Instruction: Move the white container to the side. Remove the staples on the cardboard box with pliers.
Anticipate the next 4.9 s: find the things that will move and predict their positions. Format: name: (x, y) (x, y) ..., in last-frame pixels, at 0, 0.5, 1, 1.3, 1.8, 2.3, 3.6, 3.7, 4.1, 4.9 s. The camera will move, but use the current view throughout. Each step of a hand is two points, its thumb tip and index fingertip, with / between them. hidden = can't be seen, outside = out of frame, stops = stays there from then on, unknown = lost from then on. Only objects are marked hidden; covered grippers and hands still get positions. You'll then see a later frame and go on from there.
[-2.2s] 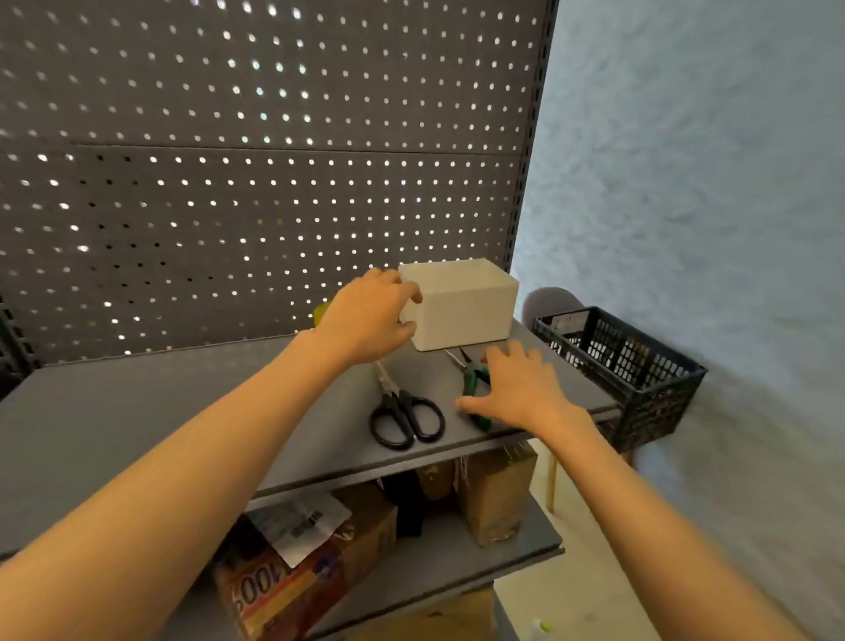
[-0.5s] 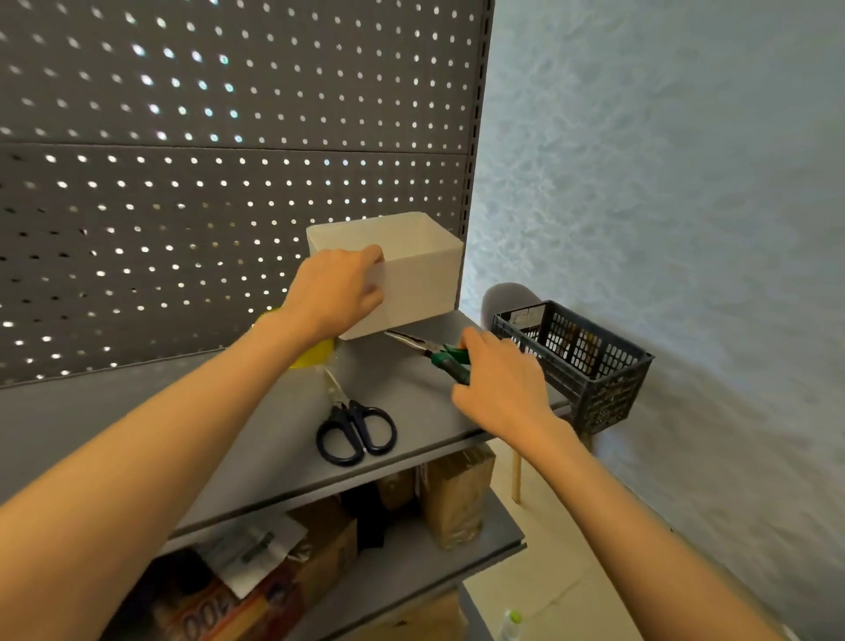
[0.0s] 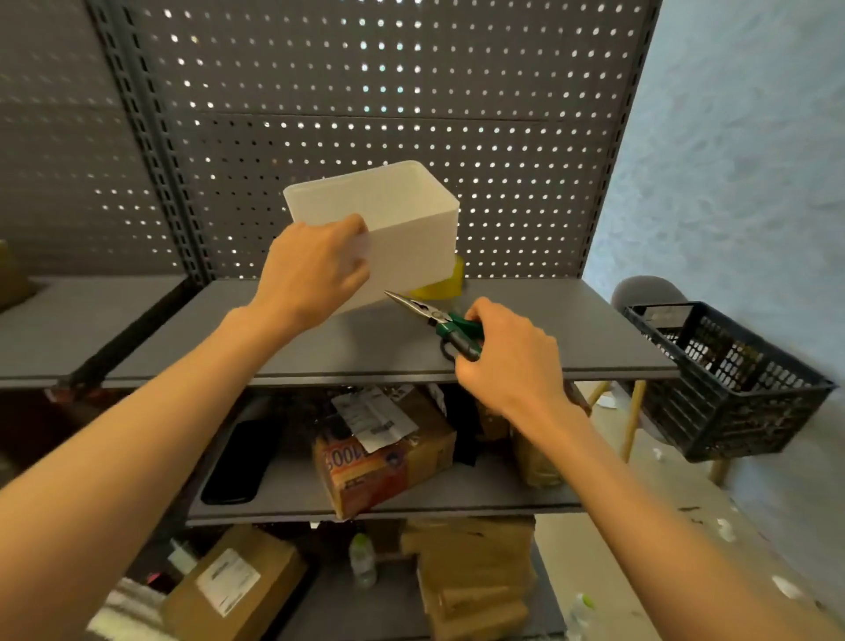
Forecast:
white plastic container: (376, 231) (80, 252) outside outside outside outside outside outside outside outside
green-handled needle-nose pliers: (446, 324) (227, 361) outside outside outside outside outside outside outside outside
left hand: (363, 250)/(358, 228) (55, 276)/(31, 237) outside outside outside outside outside outside outside outside
right hand: (455, 348)/(463, 320) (246, 388)/(252, 354) outside outside outside outside outside outside outside outside

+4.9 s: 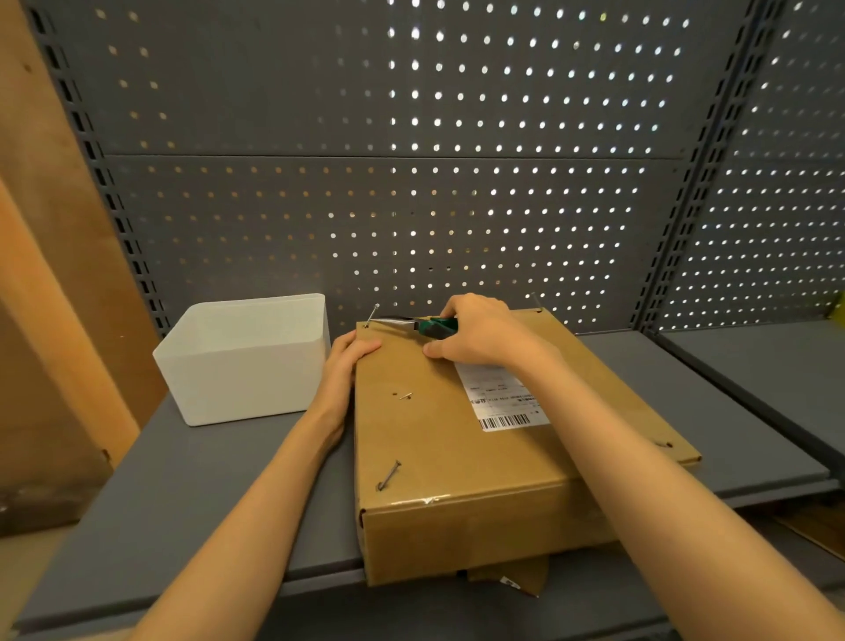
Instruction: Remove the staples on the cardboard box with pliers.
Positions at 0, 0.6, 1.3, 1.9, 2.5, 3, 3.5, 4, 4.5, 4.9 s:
green-handled needle-nose pliers: (422, 325) (406, 323) (405, 325) (424, 295) (370, 300) (338, 306) (375, 322) (431, 370) (459, 429) (474, 445)
metal nail: (372, 313) (372, 313) (371, 317) (383, 276) (322, 291) hidden hidden hidden hidden hidden
left hand: (381, 339)/(377, 332) (377, 340)/(378, 331) (375, 342)/(380, 335) (373, 345)/(377, 337) (382, 336)/(383, 335) (372, 329)/(379, 334) (375, 333)/(371, 332) (367, 410)/(367, 364) (419, 509)/(369, 398) (419, 489)/(374, 389)
right hand: (425, 345)/(441, 316) (408, 333)/(421, 315) (409, 334)/(427, 321) (433, 315)/(448, 322) (378, 315)/(397, 314) (340, 318)/(359, 298) (370, 335)/(387, 321) (432, 393)/(435, 373) (472, 453)/(462, 420) (490, 471)/(462, 426)

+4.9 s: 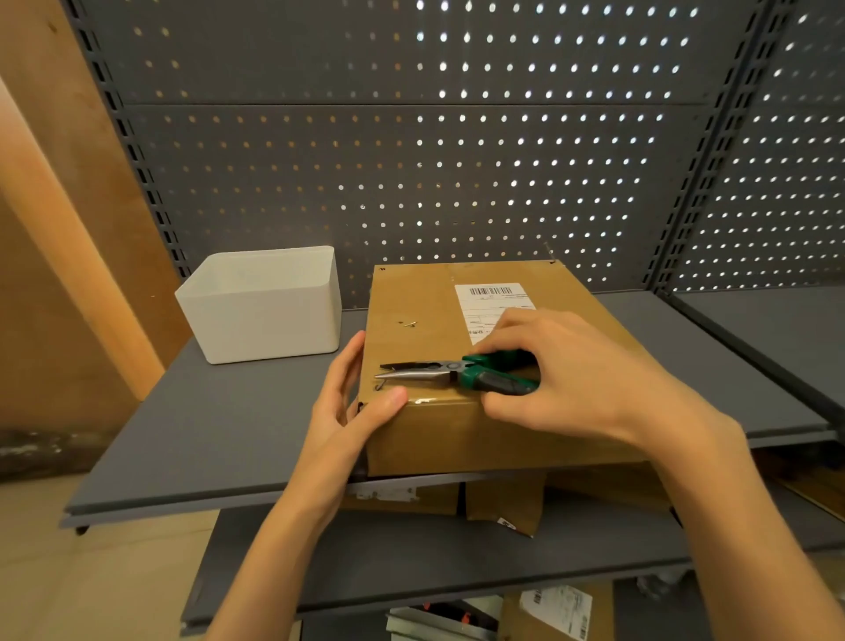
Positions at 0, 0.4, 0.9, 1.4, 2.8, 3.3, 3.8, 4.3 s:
green-handled needle-nose pliers: (461, 373) (453, 379) (453, 376) (455, 369) (336, 256) (398, 232) (543, 268) (594, 263)
left hand: (405, 405)/(373, 326) (400, 404)/(374, 333) (403, 405)/(379, 341) (402, 401)/(382, 342) (400, 399)/(378, 336) (389, 390)/(379, 336) (402, 381)/(361, 311) (490, 288)/(483, 245)
right hand: (472, 393)/(452, 358) (468, 393)/(450, 388) (472, 399)/(470, 378) (472, 390)/(473, 377) (340, 268)/(358, 252) (399, 251)/(419, 234) (538, 286)/(559, 268) (592, 282)/(614, 269)

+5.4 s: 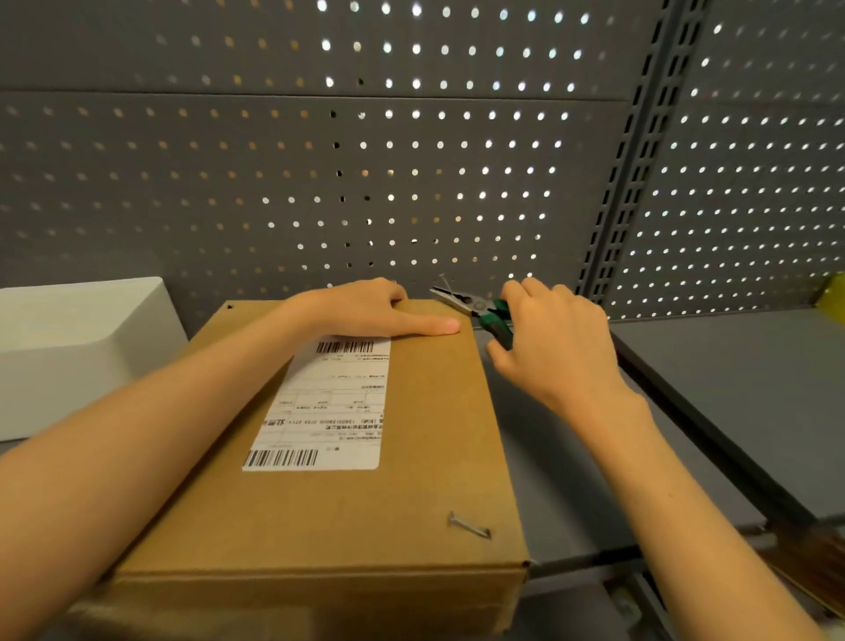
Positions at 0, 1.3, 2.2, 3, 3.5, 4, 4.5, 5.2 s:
green-handled needle-nose pliers: (482, 312) (468, 277) (196, 227) (152, 238) (368, 249) (462, 331) (567, 512) (580, 546)
metal nail: (448, 286) (435, 237) (156, 199) hidden hidden hidden hidden hidden
left hand: (457, 323)/(418, 329) (446, 310)/(404, 321) (91, 298)/(94, 290) (93, 298)/(99, 297) (316, 352)/(329, 336) (425, 551)/(421, 428) (453, 599)/(373, 437) (456, 591)/(368, 443)
right hand: (482, 327)/(507, 305) (473, 306)/(492, 288) (205, 252)/(231, 239) (157, 260)/(185, 238) (366, 283)/(389, 266) (458, 361)/(499, 343) (581, 557)/(583, 484) (605, 587)/(625, 539)

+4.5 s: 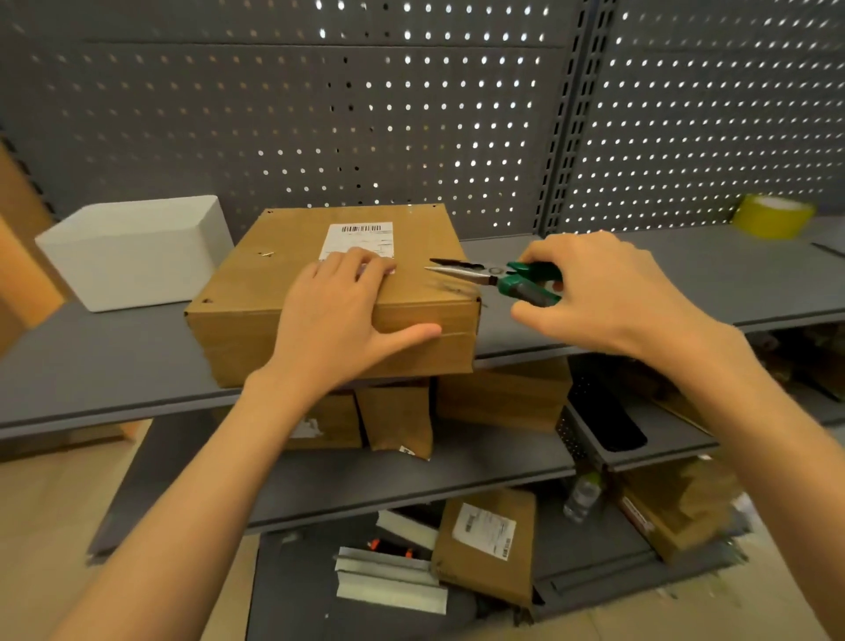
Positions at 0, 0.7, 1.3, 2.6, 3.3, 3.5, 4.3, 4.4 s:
green-handled needle-nose pliers: (502, 278) (508, 293) (510, 292) (462, 274) (345, 186) (263, 173) (177, 161) (186, 162)
metal nail: (456, 288) (456, 288) (459, 290) (395, 263) (282, 173) (201, 168) hidden hidden
left hand: (441, 322)/(390, 267) (443, 324)/(387, 270) (441, 323)/(390, 273) (444, 321)/(387, 281) (269, 241)/(257, 247) (192, 241)/(181, 252) (125, 225)/(125, 239) (147, 225)/(148, 237)
right hand: (507, 292)/(512, 268) (519, 305)/(533, 291) (520, 306)/(527, 290) (470, 292)/(475, 280) (354, 209)/(365, 203) (271, 192)/(285, 184) (185, 177)/(199, 161) (195, 179)/(209, 164)

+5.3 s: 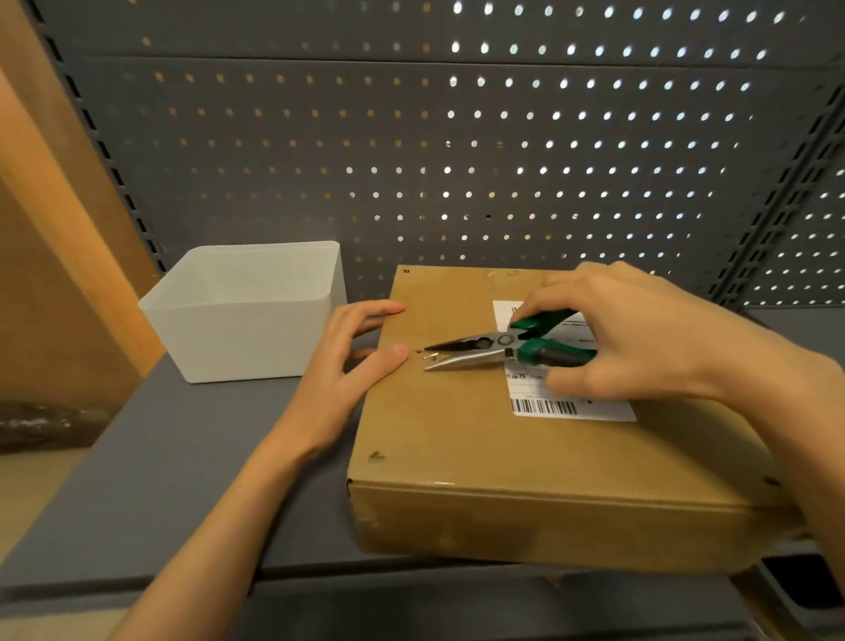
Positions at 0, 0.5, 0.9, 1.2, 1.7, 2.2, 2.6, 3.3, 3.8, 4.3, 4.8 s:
green-handled needle-nose pliers: (516, 344) (523, 338) (521, 332) (522, 334) (527, 331) (527, 330) (517, 316) (361, 248) (416, 225) (640, 264) (648, 291)
small metal staple: (432, 355) (432, 355) (430, 357) (429, 356) (428, 346) (428, 344) (420, 329) hidden hidden hidden hidden
left hand: (402, 345)/(407, 305) (400, 344)/(408, 306) (401, 346)/(408, 306) (403, 345)/(408, 306) (403, 346)/(408, 307) (402, 346)/(408, 306) (401, 346)/(397, 298) (402, 342)/(393, 303) (399, 341)/(392, 299) (429, 341)/(401, 284) (466, 304)/(458, 263)
right hand: (535, 379)/(498, 332) (555, 365)/(505, 340) (552, 354)/(508, 334) (550, 347)/(502, 323) (547, 346)/(508, 316) (545, 348)/(508, 318) (537, 336)/(498, 312) (376, 269)/(362, 241) (434, 238)/(427, 222) (642, 276)/(641, 244) (648, 303)/(644, 264)

